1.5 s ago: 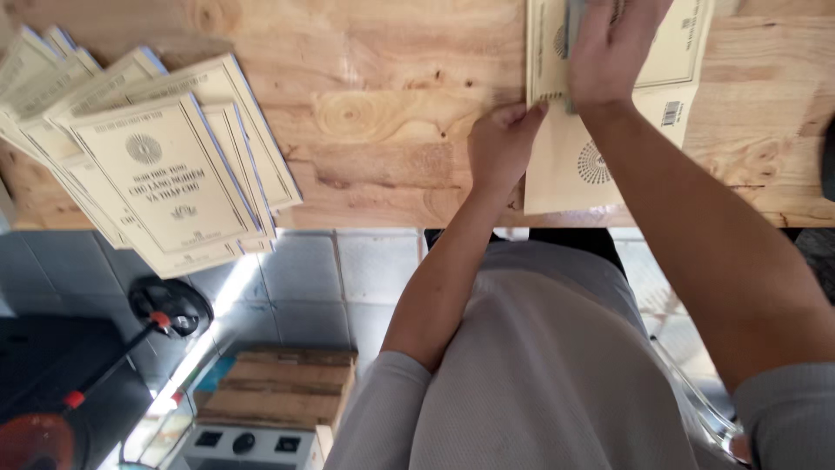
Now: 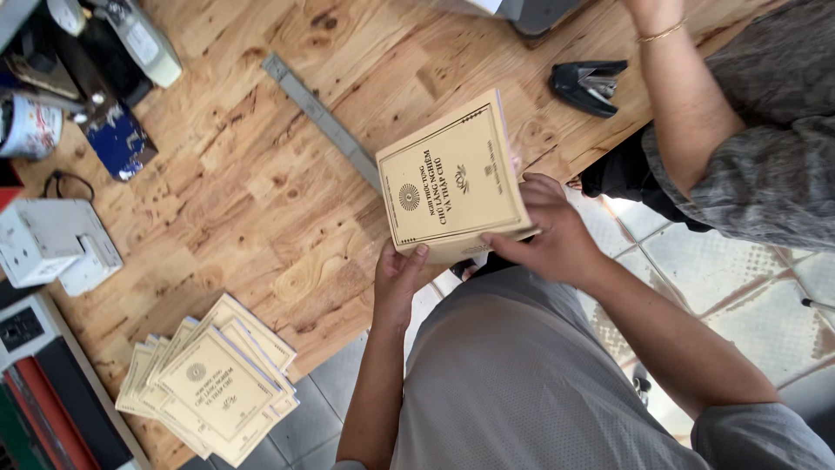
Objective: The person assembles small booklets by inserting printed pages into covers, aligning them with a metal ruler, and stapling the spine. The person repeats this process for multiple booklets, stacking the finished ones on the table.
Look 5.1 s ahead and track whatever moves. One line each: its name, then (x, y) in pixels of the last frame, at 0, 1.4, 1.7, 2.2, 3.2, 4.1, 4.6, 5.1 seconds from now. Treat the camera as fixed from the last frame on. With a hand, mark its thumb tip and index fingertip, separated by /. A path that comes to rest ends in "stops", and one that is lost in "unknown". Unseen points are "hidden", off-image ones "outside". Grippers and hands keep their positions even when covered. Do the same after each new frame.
cream booklet: (450, 183) (436, 194) (452, 197) (451, 198) (453, 175) (481, 115) (497, 98) (489, 100)
left hand: (419, 246)/(415, 234) (396, 170)/(434, 158) (417, 173)/(437, 173) (408, 200)/(416, 172) (393, 168)/(411, 149) (447, 159)/(457, 152) (469, 161)/(484, 163) (460, 165)/(475, 167)
right hand: (488, 242)/(485, 217) (531, 225)/(571, 174) (491, 246)/(512, 191) (493, 216)/(488, 190) (503, 194)/(496, 172) (540, 144)/(525, 134) (547, 130)/(532, 122) (536, 132)/(530, 112)

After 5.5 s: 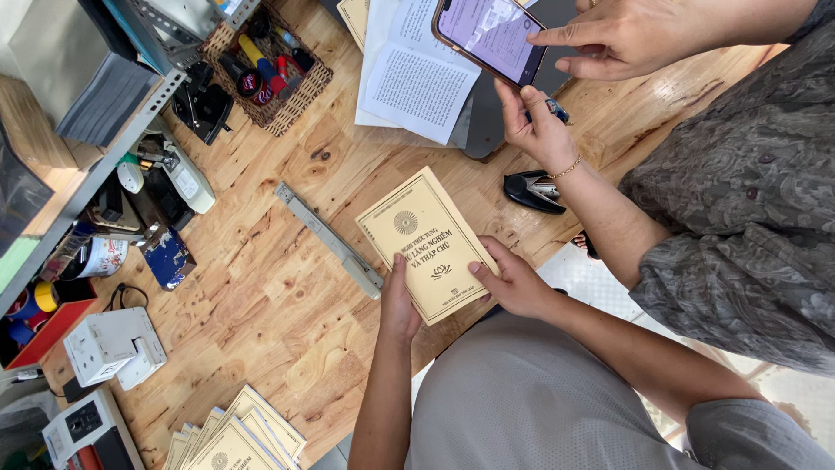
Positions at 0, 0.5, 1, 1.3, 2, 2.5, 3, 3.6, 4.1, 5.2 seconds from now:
cream booklet: (427, 245) (421, 246) (442, 155) (448, 69) (445, 75) hidden hidden hidden hidden hidden
cream booklet: (231, 449) (231, 449) (231, 449) (231, 449) outside outside outside (311, 369) (400, 309) (434, 279)
left hand: (398, 257)/(418, 247) (401, 250)/(413, 242) (357, 340)/(367, 323) (349, 398)/(358, 380) (261, 448)/(246, 455) (254, 463)/outside outside (374, 381)/(354, 370) (422, 334)/(390, 318) (440, 315)/(432, 300)
right hand: (471, 263)/(464, 246) (468, 266)/(465, 247) (470, 185)/(471, 167) (471, 87)/(474, 73) (439, 268)/(433, 239) (443, 268)/(441, 242) (444, 267)/(444, 244) (393, 344)/(378, 317) (461, 288)/(442, 285) (481, 299)/(452, 266)

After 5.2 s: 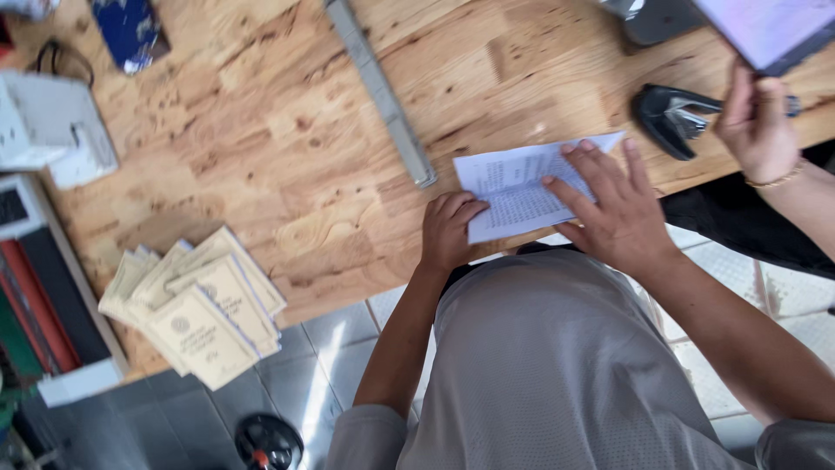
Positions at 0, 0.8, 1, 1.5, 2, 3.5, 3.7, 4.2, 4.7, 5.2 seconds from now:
cream booklet: (535, 189) (524, 178) (537, 187) (538, 186) (541, 195) (424, 226) (414, 211) (394, 187) (388, 190) (387, 188)
long gray metal stapler: (381, 89) (381, 89) (381, 89) (381, 89) (381, 89) (381, 89) (381, 89) (381, 89) (388, 121) (396, 120)
left hand: (485, 224)/(484, 205) (443, 233)/(443, 206) (477, 251)/(472, 227) (485, 235)/(482, 226) (472, 246)/(483, 220) (408, 249)/(407, 242) (402, 227)/(401, 223) (393, 197)/(396, 197) stops
right hand: (561, 226)/(551, 178) (595, 220)/(590, 191) (601, 214)/(593, 187) (595, 206)/(596, 180) (560, 272)/(579, 256) (466, 212)/(465, 213) (449, 193)/(468, 192) (444, 158)/(458, 136) (382, 123)/(386, 80) (383, 117)/(399, 73)

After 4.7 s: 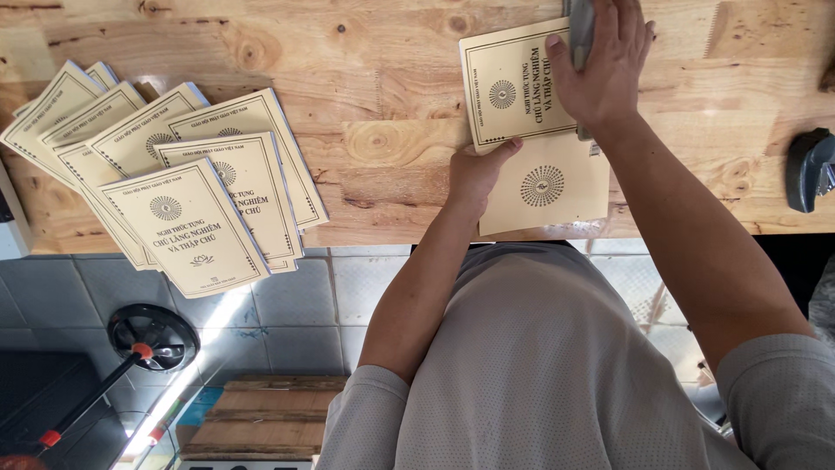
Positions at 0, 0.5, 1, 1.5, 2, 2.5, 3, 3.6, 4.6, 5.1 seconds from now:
cream booklet: (536, 133) (538, 131) (539, 129) (537, 125) (555, 127) (602, 124) (605, 120) (606, 119) (608, 119) (597, 142)
long gray metal stapler: (582, 46) (581, 48) (581, 42) (578, 21) (586, 55) (585, 27) (582, 41) (582, 39) (618, 7) (618, 7)
left hand: (521, 139)/(515, 138) (523, 140)/(517, 141) (522, 140)/(517, 142) (522, 136)/(516, 139) (496, 139)/(495, 146) (548, 132)/(539, 141) (551, 128)/(545, 136) (551, 129)/(547, 140) (547, 130)/(544, 137) (555, 153)/(551, 152)
right hand: (554, 42)/outside (555, 34)/outside (554, 35)/outside (555, 37)/outside (642, 24)/outside (591, 50)/(622, 2) (557, 31)/outside (558, 36)/outside (591, 41)/outside (662, 151)/(693, 130)

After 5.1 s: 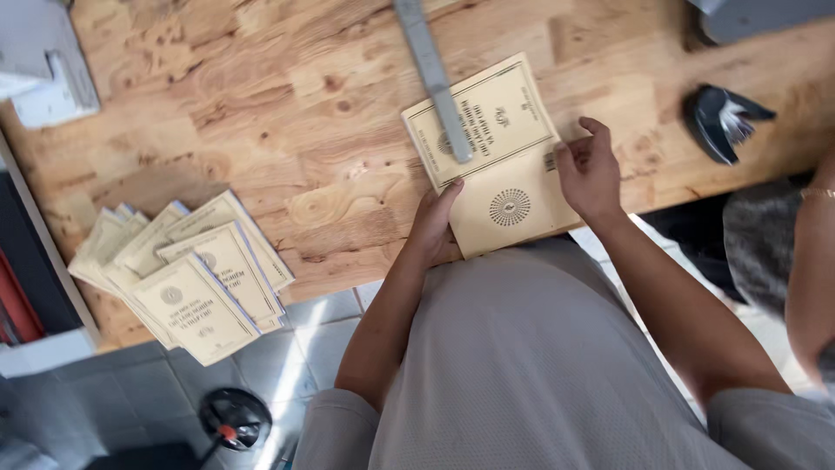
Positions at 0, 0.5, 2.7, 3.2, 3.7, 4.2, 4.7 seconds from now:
cream booklet: (496, 159) (548, 198) (648, 217) outside outside hidden hidden
cream booklet: (193, 308) (193, 308) (193, 308) (193, 308) (193, 308) (193, 308) (213, 304)
left hand: (461, 179)/(467, 178) (490, 195)/(493, 188) (570, 163)/(577, 118) (501, 192)/(489, 151) (439, 234)/(411, 214) (241, 288)/(214, 293) (230, 302)/(191, 314)
right hand: (556, 150)/(579, 123) (598, 207)/(631, 144) (663, 213)/(633, 192) outside outside (567, 109)/(575, 76) (322, 279)/(302, 265)

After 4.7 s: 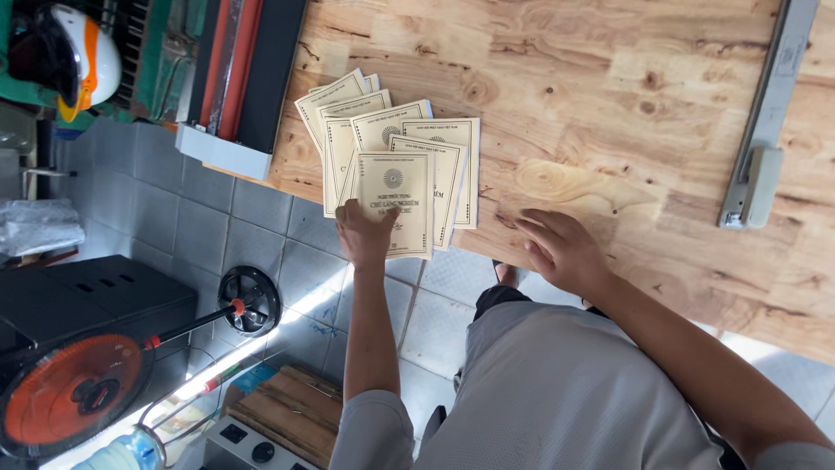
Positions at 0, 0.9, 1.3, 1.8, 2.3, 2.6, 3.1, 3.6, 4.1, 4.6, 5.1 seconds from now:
cream booklet: (394, 205) (647, 253) (674, 240) (692, 240) (721, 278) (739, 304) (738, 269) (738, 235) (715, 210) stops
long gray metal stapler: (770, 107) (770, 107) (770, 107) (770, 107) (770, 107) (770, 107) (770, 107) (770, 107) (758, 155) (764, 167) (764, 168)
left hand: (404, 212)/(365, 201) (588, 250)/(579, 196) (574, 263)/(579, 238) (587, 258)/(593, 239) (602, 271)/(598, 280) (646, 300)/(634, 293) (639, 249)/(633, 234) (668, 225)/(655, 227) (676, 208)/(663, 210) (678, 217)/(669, 223) (679, 216)/(666, 223)
right hand: (531, 247)/(523, 224) (664, 284)/(705, 228) (692, 321)/(705, 301) (731, 273)/(722, 267) (738, 332)/(747, 291) (739, 345)/(733, 331) (732, 278)/(728, 270) (759, 249)/(801, 237) (731, 143)/(800, 107) (737, 149)/(798, 123) (737, 149)/(799, 127)

